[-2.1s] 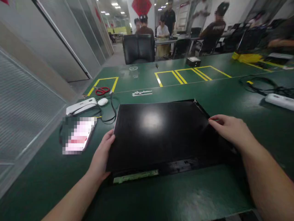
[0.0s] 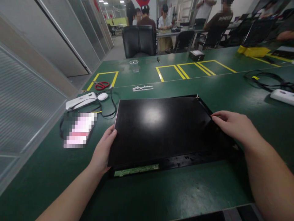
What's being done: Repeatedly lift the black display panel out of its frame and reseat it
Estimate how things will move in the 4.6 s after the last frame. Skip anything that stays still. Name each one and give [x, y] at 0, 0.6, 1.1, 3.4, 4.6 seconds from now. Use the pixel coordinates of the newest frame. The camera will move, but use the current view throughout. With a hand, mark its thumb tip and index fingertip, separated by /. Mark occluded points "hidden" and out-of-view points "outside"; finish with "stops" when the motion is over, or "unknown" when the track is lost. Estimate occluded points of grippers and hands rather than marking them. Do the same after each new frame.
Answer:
left hand: [122, 129]/[120, 124] [121, 130]/[121, 124] [125, 135]/[124, 131] [124, 136]/[122, 131] [128, 153]/[133, 141]

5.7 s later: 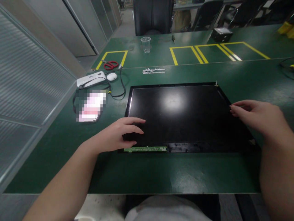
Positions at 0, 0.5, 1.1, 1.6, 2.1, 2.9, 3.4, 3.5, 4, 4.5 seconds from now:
black display panel: [180, 113] [180, 114] [180, 114] [183, 113] [180, 113] [179, 114] [178, 114] [178, 114] [176, 113] [174, 112]
black monitor frame with green circuit board: [181, 116] [181, 116] [181, 116] [181, 116] [180, 116] [180, 116] [179, 117] [179, 117] [177, 116] [174, 114]
left hand: [136, 140]/[143, 135] [135, 140]/[143, 135] [130, 120]/[132, 115] [127, 119]/[129, 114] [126, 120]/[132, 115] [127, 119]/[132, 114] [126, 118]/[131, 115] [126, 118]/[131, 115] [125, 117]/[129, 114] [124, 115]/[124, 110]

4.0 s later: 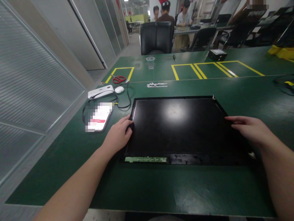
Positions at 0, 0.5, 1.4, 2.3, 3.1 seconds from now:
black display panel: [179, 125] [176, 124] [174, 122] [173, 123] [174, 118]
left hand: [130, 127]/[134, 124] [128, 125]/[128, 120] [125, 118]/[123, 110] [133, 122]/[132, 113] [131, 123]/[130, 107]

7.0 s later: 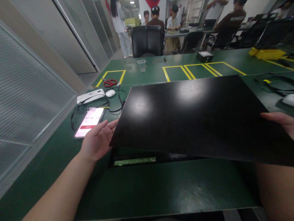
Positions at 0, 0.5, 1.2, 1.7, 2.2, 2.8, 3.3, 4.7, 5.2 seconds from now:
black display panel: [194, 109] [152, 121] [157, 122] [159, 123] [161, 123] [164, 123] stops
left hand: [112, 119]/[127, 120] [90, 123]/[94, 116] [107, 123]/[109, 111] [114, 123]/[118, 115] [118, 124]/[119, 120] [123, 125]/[123, 120] [123, 125]/[124, 117] [124, 127]/[125, 121] [125, 128]/[125, 121]

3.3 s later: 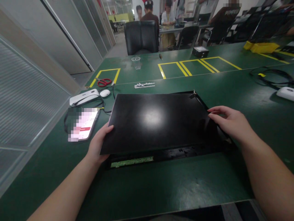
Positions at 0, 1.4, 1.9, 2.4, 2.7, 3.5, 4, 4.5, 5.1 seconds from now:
left hand: [118, 126]/[120, 118] [120, 128]/[120, 121] [120, 128]/[120, 122] [119, 128]/[120, 121] [119, 127]/[121, 120] [114, 121]/[116, 117] [115, 120]/[116, 117] [117, 123]/[117, 117] [117, 126]/[116, 118]

